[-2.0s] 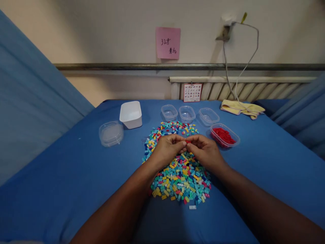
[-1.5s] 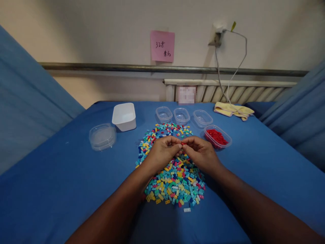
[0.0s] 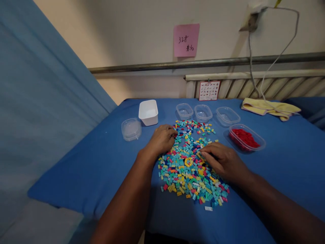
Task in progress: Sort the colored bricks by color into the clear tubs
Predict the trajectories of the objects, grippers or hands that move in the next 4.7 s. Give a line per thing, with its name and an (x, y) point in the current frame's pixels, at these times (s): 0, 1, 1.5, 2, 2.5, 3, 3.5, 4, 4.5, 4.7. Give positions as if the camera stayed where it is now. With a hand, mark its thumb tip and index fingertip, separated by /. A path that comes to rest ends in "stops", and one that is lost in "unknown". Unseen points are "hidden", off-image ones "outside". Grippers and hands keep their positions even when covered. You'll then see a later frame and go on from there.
small red brick: hidden hidden hidden (194, 137) (204, 144) hidden hidden hidden hidden hidden
left hand: (172, 138)/(178, 135) (205, 149)/(204, 156) (171, 133)/(172, 134) (194, 138)/(195, 136) (203, 143)/(202, 137) (172, 122)/(172, 121) (169, 126)/(171, 125) (173, 134)/(176, 135) (178, 131)/(180, 131) (180, 134)/(183, 135)
right hand: (204, 154)/(201, 157) (203, 153)/(200, 148) (205, 154)/(199, 148) (203, 151)/(201, 147) (205, 148)/(201, 146) (260, 133)/(257, 133) (218, 145)/(214, 145) (208, 151)/(205, 153) stops

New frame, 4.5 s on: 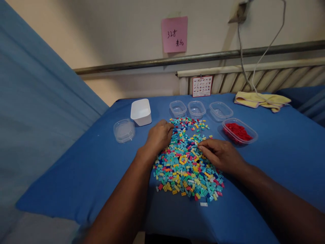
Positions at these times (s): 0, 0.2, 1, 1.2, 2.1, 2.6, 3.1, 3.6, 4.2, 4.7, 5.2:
small red brick: hidden hidden (186, 134) (199, 140) hidden hidden hidden hidden hidden hidden hidden
left hand: (172, 129)/(174, 129) (174, 133)/(178, 133) (186, 136)/(186, 136) (200, 140)/(201, 139) (163, 116)/(163, 115) (164, 124)/(167, 122) (161, 126)/(167, 118) (163, 128)/(170, 122) (171, 128)/(171, 128) (171, 125)/(174, 123) (176, 127)/(176, 129)
right hand: (201, 148)/(198, 151) (201, 148)/(198, 151) (201, 146)/(196, 141) (200, 147)/(195, 136) (251, 128)/(245, 126) (199, 149)/(195, 149) (201, 142)/(198, 143) (201, 142)/(198, 144) (201, 142)/(198, 144) (201, 139)/(198, 142) (199, 142)/(195, 144)

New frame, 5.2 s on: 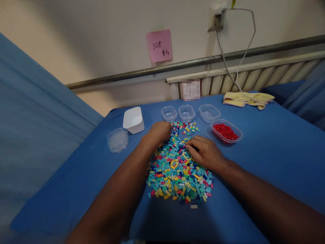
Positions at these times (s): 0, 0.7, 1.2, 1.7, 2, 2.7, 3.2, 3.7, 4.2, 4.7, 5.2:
left hand: (168, 133)/(169, 134) (235, 127)/(235, 128) (159, 125)/(163, 123) (176, 123)/(180, 121) (185, 124)/(189, 121) (186, 152)/(186, 138) (177, 130)/(175, 125) (168, 156)/(166, 145) (156, 136)/(156, 138) (163, 134)/(165, 133) (172, 131)/(174, 132)
right hand: (188, 147)/(185, 149) (187, 149)/(183, 143) (187, 145)/(184, 146) (187, 144)/(184, 146) (186, 144)/(185, 146) (189, 140)/(186, 141) (188, 142)/(186, 144) (187, 143)/(186, 147) (188, 144)/(188, 149) (188, 143)/(189, 148) (188, 142)/(187, 146)

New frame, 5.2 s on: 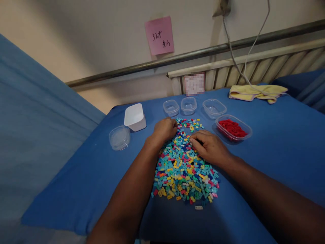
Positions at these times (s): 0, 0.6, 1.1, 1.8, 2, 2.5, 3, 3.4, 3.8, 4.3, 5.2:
left hand: (174, 129)/(176, 129) (218, 118)/(220, 118) (181, 117)/(184, 117) (181, 121)/(183, 119) (184, 122)/(188, 123) (182, 124)/(184, 126) (212, 119)/(211, 120) (202, 112)/(205, 112) (189, 122)/(195, 120) (185, 122)/(189, 121) (198, 121)/(202, 120)
right hand: (191, 140)/(191, 144) (189, 143)/(188, 145) (187, 144)/(190, 149) (187, 143)/(193, 150) (188, 142)/(193, 150) (188, 143)/(193, 150) (187, 142)/(190, 147) (187, 142)/(190, 148) (187, 142)/(192, 149) (187, 143)/(193, 150) (187, 142)/(189, 147)

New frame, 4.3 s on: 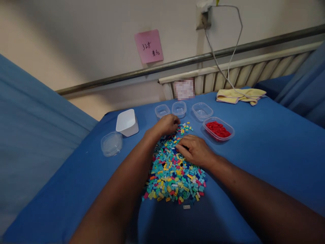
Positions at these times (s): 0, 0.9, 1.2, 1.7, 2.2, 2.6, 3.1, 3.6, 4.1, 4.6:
left hand: (176, 126)/(180, 125) (187, 125)/(191, 123) (223, 125)/(226, 122) (157, 117)/(158, 118) (164, 126)/(165, 127) (169, 133)/(173, 132) (171, 138)/(173, 138) (177, 147)/(177, 152) (173, 149)/(174, 141) (172, 147)/(172, 145)
right hand: (177, 146)/(182, 153) (177, 145)/(179, 150) (180, 149)/(175, 144) (177, 147)/(181, 153) (177, 147)/(181, 154) (177, 147)/(181, 153) (178, 148)/(181, 153) (178, 151)/(176, 149) (179, 149)/(172, 146) (178, 151)/(175, 150)

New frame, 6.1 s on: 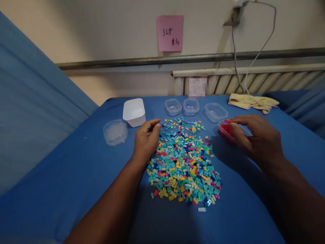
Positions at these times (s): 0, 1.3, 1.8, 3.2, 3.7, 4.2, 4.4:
left hand: (160, 125)/(161, 121) (149, 120)/(157, 123) (152, 121)/(159, 124) (164, 128)/(170, 131) (191, 154)/(191, 141) (182, 145)/(180, 131) (192, 155)/(190, 135)
right hand: (231, 127)/(228, 125) (167, 180)/(161, 153) (179, 144)/(179, 129) (177, 163)/(175, 143) (176, 189)/(171, 160) (175, 160)/(171, 140) (193, 144)/(186, 130)

